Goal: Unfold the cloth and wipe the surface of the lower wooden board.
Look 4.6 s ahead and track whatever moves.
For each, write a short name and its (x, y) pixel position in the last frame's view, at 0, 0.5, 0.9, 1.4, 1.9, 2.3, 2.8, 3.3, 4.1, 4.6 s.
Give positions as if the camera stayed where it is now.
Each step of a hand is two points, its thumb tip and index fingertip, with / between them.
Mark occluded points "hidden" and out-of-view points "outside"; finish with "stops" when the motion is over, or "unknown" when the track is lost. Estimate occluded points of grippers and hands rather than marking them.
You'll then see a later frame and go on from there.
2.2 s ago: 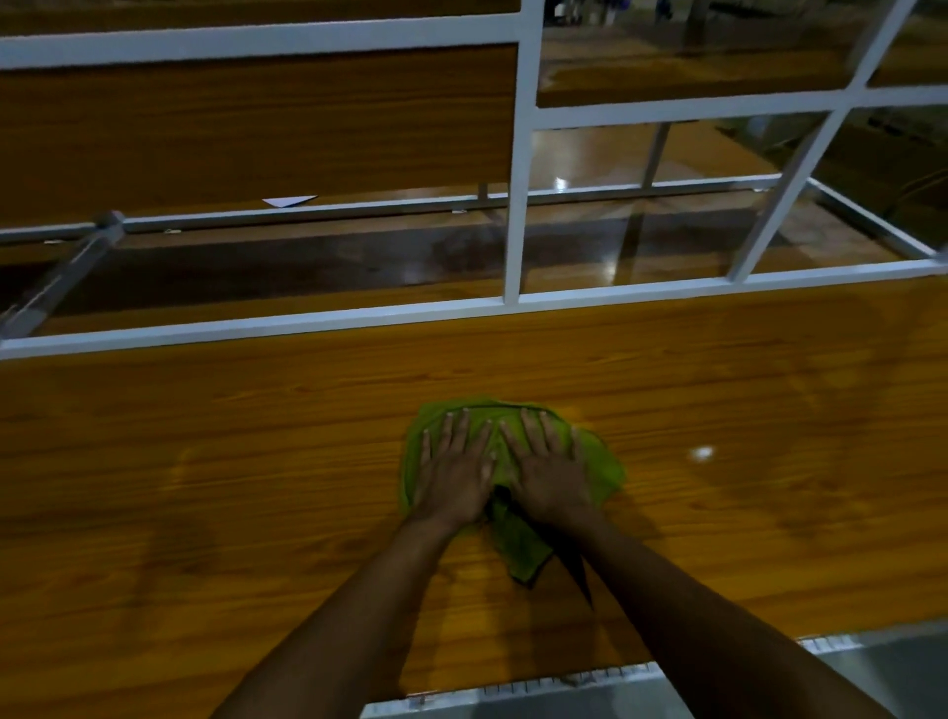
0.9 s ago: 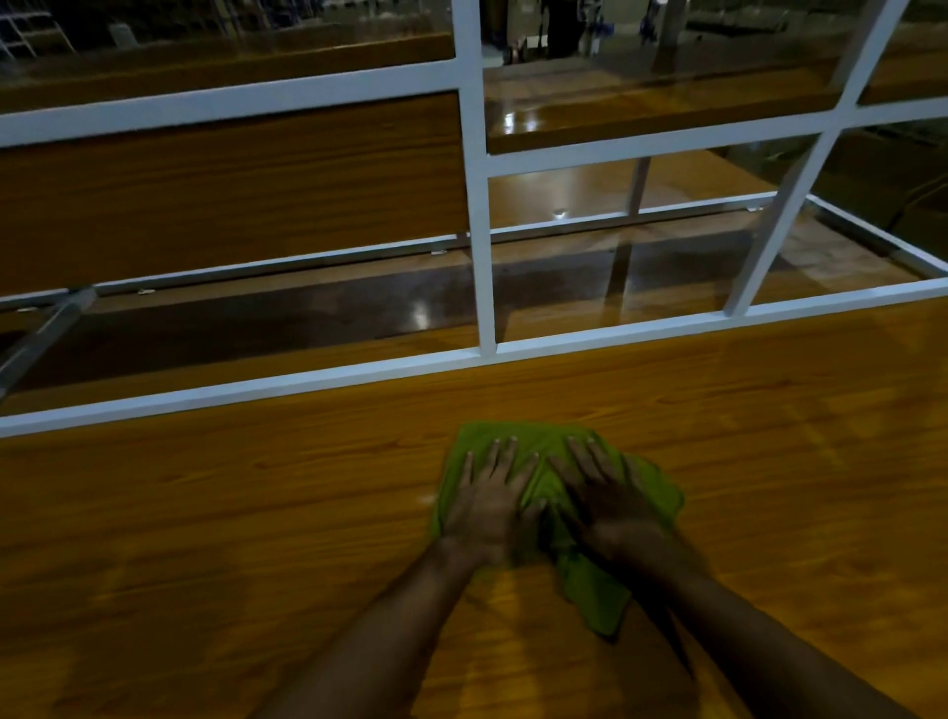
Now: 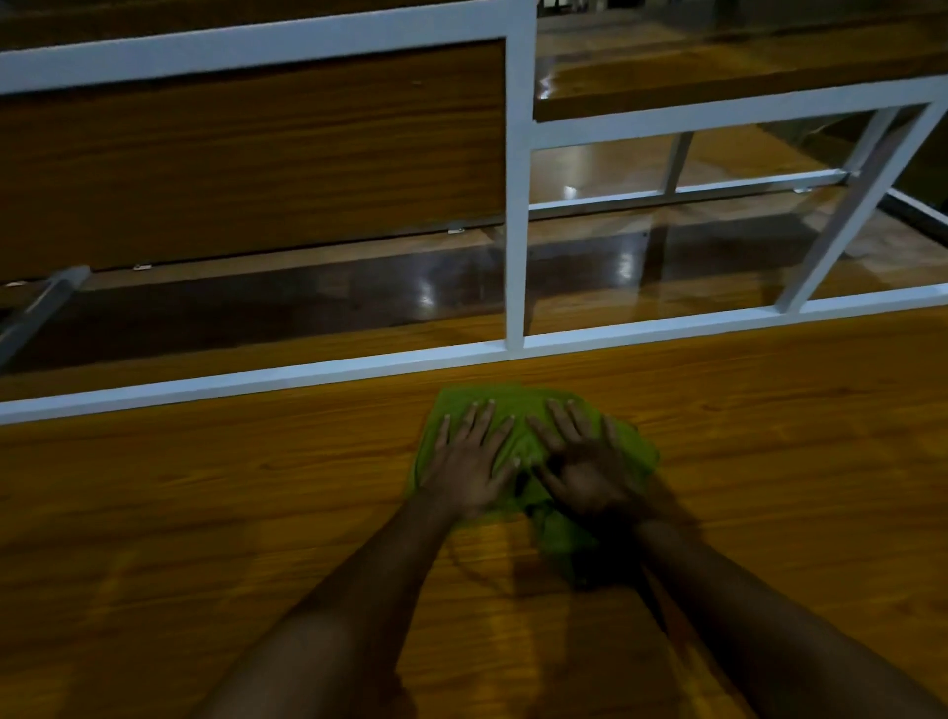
green cloth: (527, 463) (454, 452) (482, 486) (456, 423) (380, 488) (444, 477) (374, 440) (311, 536) (318, 494) (342, 506)
left hand: (519, 457)/(510, 413) (440, 450)/(435, 411) (474, 481)/(465, 434) (439, 414)/(438, 382) (364, 486)/(363, 441) (429, 471)/(427, 429) (357, 435)/(354, 401) (292, 534)/(292, 482) (301, 487)/(303, 446) (324, 500)/(326, 453)
right hand: (528, 456)/(530, 414) (452, 448)/(457, 407) (486, 486)/(489, 435) (451, 413)/(461, 379) (382, 487)/(389, 441) (440, 474)/(454, 428) (368, 439)/(377, 404) (310, 535)/(322, 483) (309, 490)/(325, 445) (332, 504)/(350, 453)

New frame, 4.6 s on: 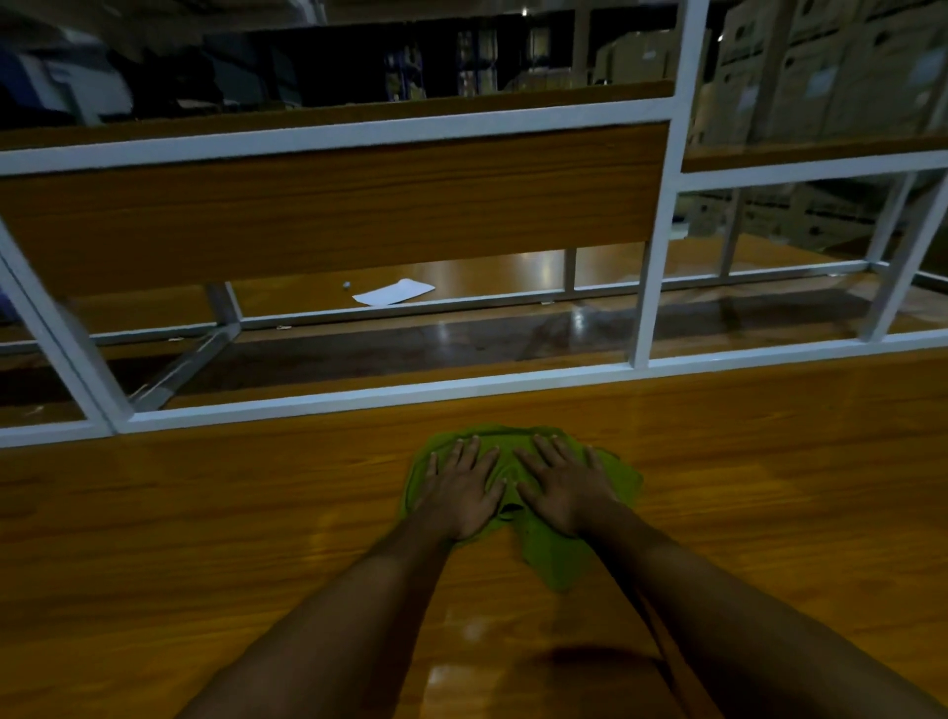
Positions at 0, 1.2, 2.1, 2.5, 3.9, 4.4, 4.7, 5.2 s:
green cloth: (515, 488) (517, 451) (462, 487) (465, 467) (479, 594) (433, 664) (470, 701) outside
left hand: (505, 476)/(495, 442) (504, 443)/(497, 416) (453, 479)/(442, 445) (448, 459)/(447, 432) (458, 581)/(457, 526) (414, 650)/(411, 576) (451, 689)/(445, 605) outside/(368, 659)
right hand: (513, 479)/(517, 442) (514, 442)/(515, 415) (462, 485)/(464, 446) (459, 460)/(464, 428) (473, 587)/(492, 526) (426, 664)/(444, 590) (466, 682)/(488, 599) outside/(409, 683)

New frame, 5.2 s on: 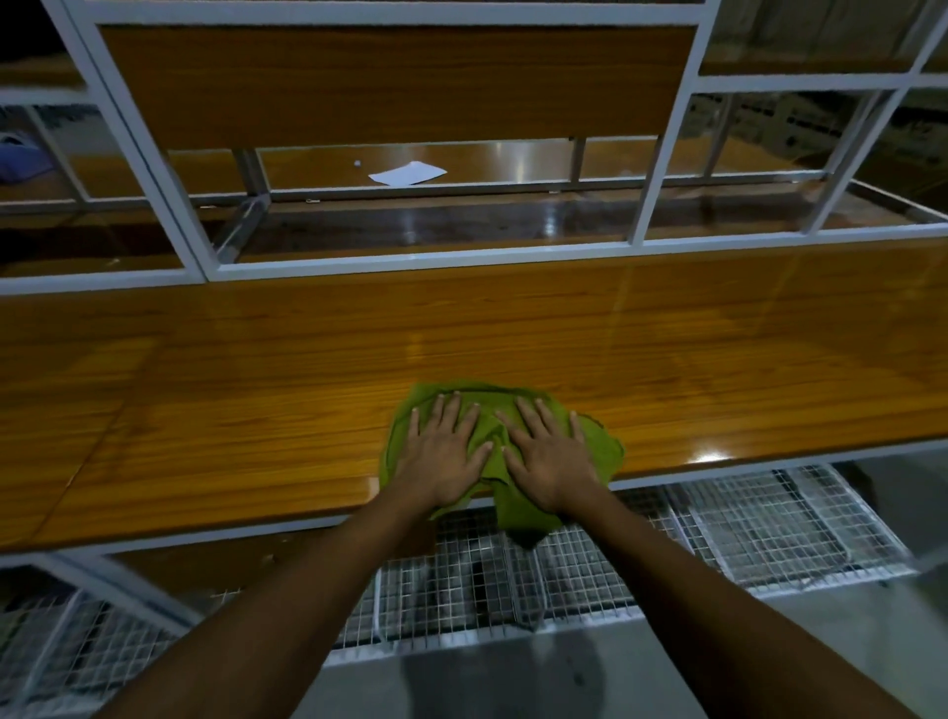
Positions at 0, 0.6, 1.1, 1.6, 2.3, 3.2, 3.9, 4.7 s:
green cloth: (498, 452) (471, 441) (434, 442) (412, 447) (399, 432) (437, 378) (436, 368) (430, 338)
left hand: (493, 440)/(475, 400) (461, 430)/(446, 394) (420, 431)/(411, 397) (405, 444)/(396, 403) (394, 415)/(388, 378) (432, 361)/(427, 334) (433, 351)/(427, 325) (427, 327)/(421, 303)
right hand: (502, 444)/(502, 409) (472, 432)/(470, 398) (426, 432)/(436, 398) (406, 449)/(419, 409) (395, 425)/(406, 399) (431, 367)/(440, 347) (435, 358)/(440, 338) (428, 330)/(429, 318)

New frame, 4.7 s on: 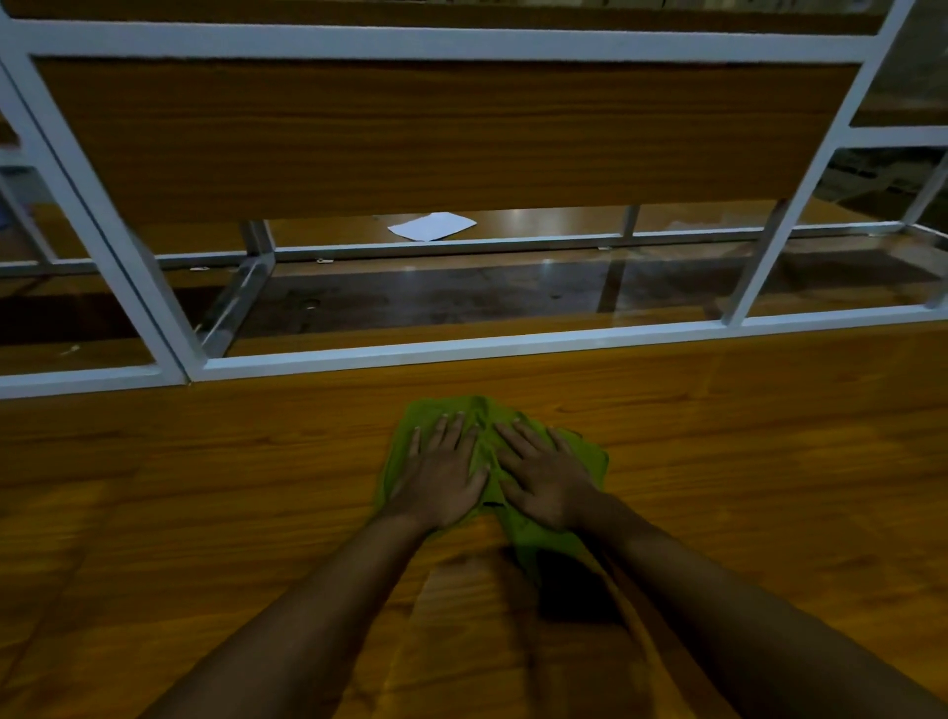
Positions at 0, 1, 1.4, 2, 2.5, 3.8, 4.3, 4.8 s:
green cloth: (493, 474) (431, 450) (468, 441) (388, 450) (426, 445) (359, 460) (267, 444) (221, 547)
left hand: (489, 459)/(476, 418) (422, 437)/(409, 405) (458, 429)/(449, 397) (375, 441)/(367, 407) (410, 432)/(405, 399) (340, 447)/(342, 413) (250, 428)/(250, 397) (202, 527)/(206, 478)
right hand: (499, 476)/(488, 439) (432, 443)/(431, 413) (467, 431)/(470, 396) (387, 439)/(389, 406) (419, 435)/(426, 397) (352, 452)/(366, 410) (260, 436)/(274, 405) (212, 537)/(233, 488)

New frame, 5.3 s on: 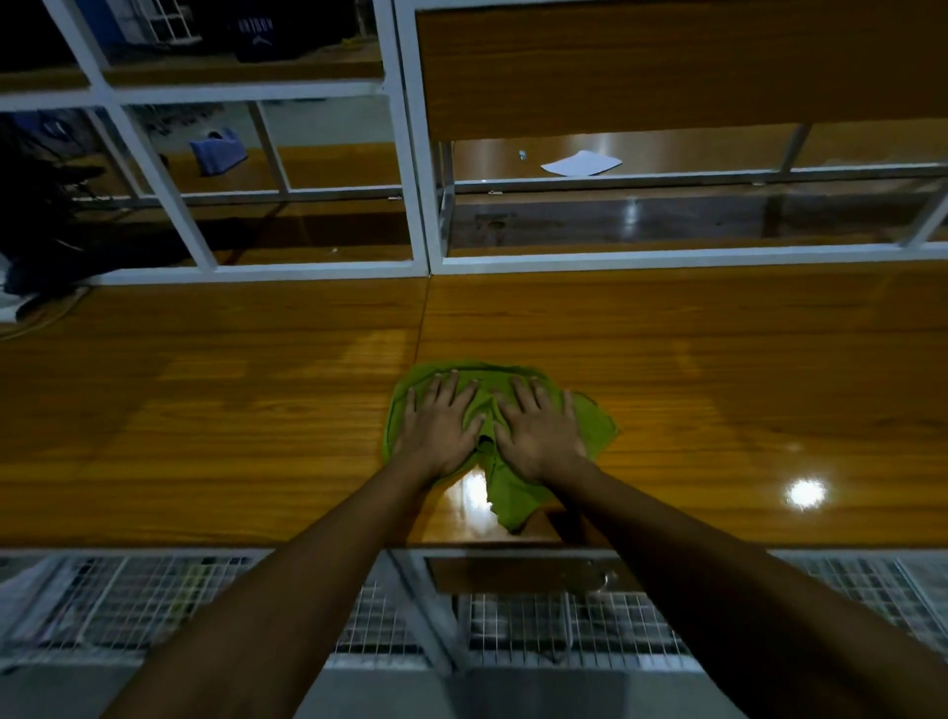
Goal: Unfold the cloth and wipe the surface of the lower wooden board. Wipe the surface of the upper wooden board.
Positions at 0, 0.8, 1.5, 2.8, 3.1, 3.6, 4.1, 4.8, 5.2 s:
green cloth: (495, 430) (563, 462) (641, 496) (500, 371) (479, 324) (461, 282) (428, 245) (425, 181) (409, 38)
left hand: (482, 414)/(473, 379) (545, 445)/(536, 404) (637, 477)/(617, 428) (490, 347)/(484, 323) (469, 307)/(472, 292) (455, 267)/(448, 254) (417, 238)/(428, 235) (415, 178)/(415, 170) (402, 56)/(395, 41)
right hand: (492, 421)/(497, 388) (559, 456)/(559, 404) (652, 496)/(644, 449) (490, 401)/(509, 355) (488, 311)/(486, 291) (474, 256)/(467, 257) (435, 212)/(437, 204) (426, 168)/(433, 161) (413, 16)/outside

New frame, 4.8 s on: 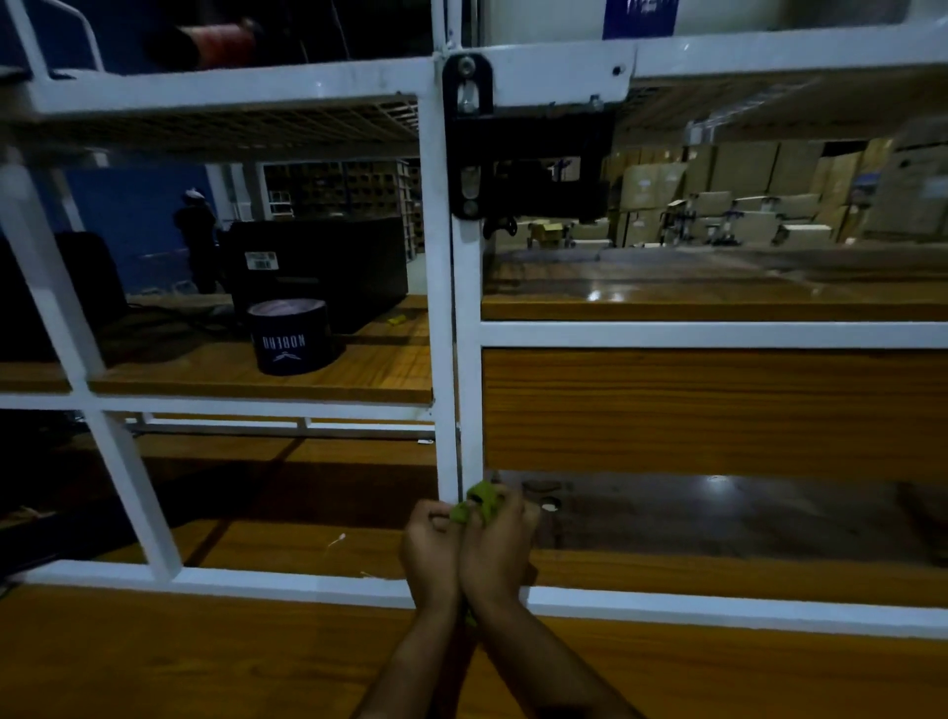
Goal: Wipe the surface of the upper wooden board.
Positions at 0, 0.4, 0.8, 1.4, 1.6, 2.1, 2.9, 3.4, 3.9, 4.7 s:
green cloth: (474, 522) (472, 382) (487, 421) (526, 316) (579, 316) (586, 323) (695, 315) (690, 318) (830, 322) outside
left hand: (460, 517)/(461, 512) (458, 388)/(452, 378) (454, 418)/(460, 431) (521, 359)/(519, 323) (562, 352)/(572, 297) (575, 340)/(575, 304) (692, 340)/(697, 302) (670, 359)/(688, 302) (824, 335)/(844, 282) outside
right hand: (475, 501)/(485, 489) (482, 372)/(489, 338) (468, 438)/(475, 376) (527, 305)/(528, 285) (600, 289)/(598, 291) (601, 306)/(594, 290) (717, 302)/(709, 286) (708, 307)/(703, 285) (852, 294)/(835, 277) outside

